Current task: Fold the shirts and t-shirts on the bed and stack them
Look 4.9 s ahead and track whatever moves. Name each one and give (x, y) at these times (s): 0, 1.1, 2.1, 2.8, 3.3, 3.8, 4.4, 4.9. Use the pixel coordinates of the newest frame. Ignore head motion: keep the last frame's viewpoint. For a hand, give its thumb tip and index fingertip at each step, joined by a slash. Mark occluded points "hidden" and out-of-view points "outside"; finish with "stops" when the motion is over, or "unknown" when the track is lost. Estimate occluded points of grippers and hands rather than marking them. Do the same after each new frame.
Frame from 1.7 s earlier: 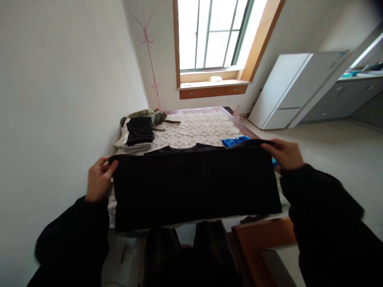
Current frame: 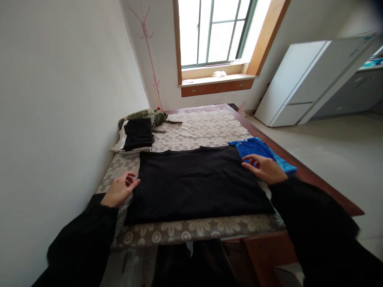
black t-shirt: (196, 183) (194, 188) (195, 221) (192, 189) stops
left hand: (139, 180)/(136, 177) (124, 229)/(121, 236) (82, 257)/(94, 246) (133, 175)/(133, 176) (136, 177)/(132, 174) (133, 185)/(126, 181) (138, 195)/(138, 181) (186, 189)/(187, 175)
right hand: (243, 165)/(243, 161) (271, 213)/(275, 220) (315, 238)/(309, 227) (242, 165)/(240, 164) (237, 170)/(241, 163) (244, 176)/(238, 171) (245, 183)/(241, 167) (188, 186)/(184, 174)

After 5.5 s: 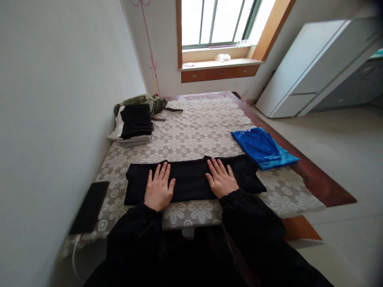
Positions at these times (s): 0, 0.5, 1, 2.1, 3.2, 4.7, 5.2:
left hand: (172, 180)/(171, 165) (160, 180)/(157, 165) (181, 179)/(180, 164) (142, 180)/(143, 172) (101, 199)/(82, 199) stops
right hand: (208, 175)/(207, 160) (218, 172)/(218, 157) (200, 176)/(198, 162) (228, 172)/(229, 159) stops

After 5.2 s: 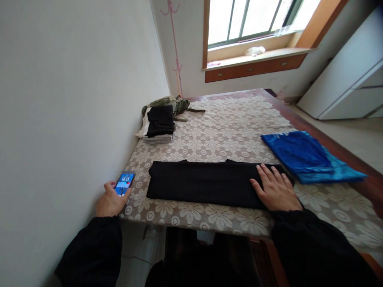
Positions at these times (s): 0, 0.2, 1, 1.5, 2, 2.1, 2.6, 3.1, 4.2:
left hand: (129, 187)/(113, 184) (128, 188)/(113, 182) (211, 181)/(210, 168) (191, 179)/(189, 164) (170, 176)/(167, 163) (166, 176)/(163, 164) (241, 189)/(238, 172) (201, 181)/(202, 166) (175, 177)/(176, 163)
right hand: (254, 181)/(258, 167) (254, 181)/(258, 166) (213, 181)/(210, 167) (240, 181)/(244, 166) (255, 181)/(259, 166) (255, 181)/(259, 166) (256, 181)/(260, 166) (261, 181)/(261, 165) (182, 180)/(182, 165)

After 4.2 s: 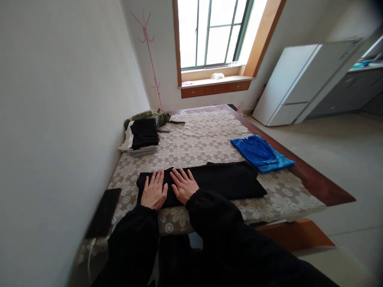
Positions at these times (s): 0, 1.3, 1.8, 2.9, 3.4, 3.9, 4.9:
black t-shirt: (202, 182) (202, 182) (196, 186) (197, 184) (197, 186) stops
left hand: (164, 185)/(163, 171) (151, 182)/(151, 174) (146, 165)/(145, 172) (146, 206)/(140, 211) (141, 208)/(134, 215) (186, 188)/(186, 182) (186, 190)/(182, 173)
right hand: (171, 186)/(169, 172) (237, 172)/(233, 163) (234, 157)/(237, 161) (251, 190)/(265, 199) (253, 189)/(266, 200) (207, 185)/(202, 177) (209, 184)/(206, 169)

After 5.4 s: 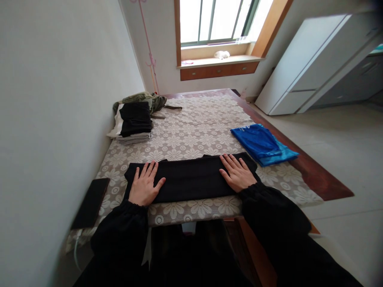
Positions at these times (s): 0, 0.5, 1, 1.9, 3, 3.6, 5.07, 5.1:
black t-shirt: (190, 179) (190, 179) (190, 179) (190, 179) (194, 179) (215, 176) (224, 174) (224, 174)
left hand: (163, 178)/(158, 163) (155, 176)/(151, 162) (154, 176)/(151, 162) (185, 185)/(185, 173) (134, 200)/(137, 186) (264, 223)/(262, 195) (213, 208)/(211, 207) (210, 203)/(207, 206)
right hand: (222, 170)/(220, 156) (229, 169)/(227, 155) (229, 168)/(227, 154) (191, 174)/(187, 160) (190, 179)/(183, 166) (237, 172)/(238, 166) (255, 177)/(255, 157) (255, 177)/(258, 157)

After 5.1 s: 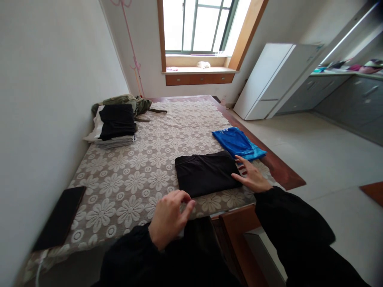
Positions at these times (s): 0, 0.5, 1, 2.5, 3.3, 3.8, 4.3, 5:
black t-shirt: (207, 173) (206, 172) (208, 173) (259, 214) (227, 113) (234, 138) (235, 140) (238, 141)
left hand: (193, 201)/(190, 204) (185, 174)/(179, 180) (187, 171)/(176, 167) (227, 186)/(235, 187) (178, 150)/(180, 148) stops
right hand: (232, 173)/(234, 156) (226, 174)/(232, 170) (228, 173)/(232, 165) unknown

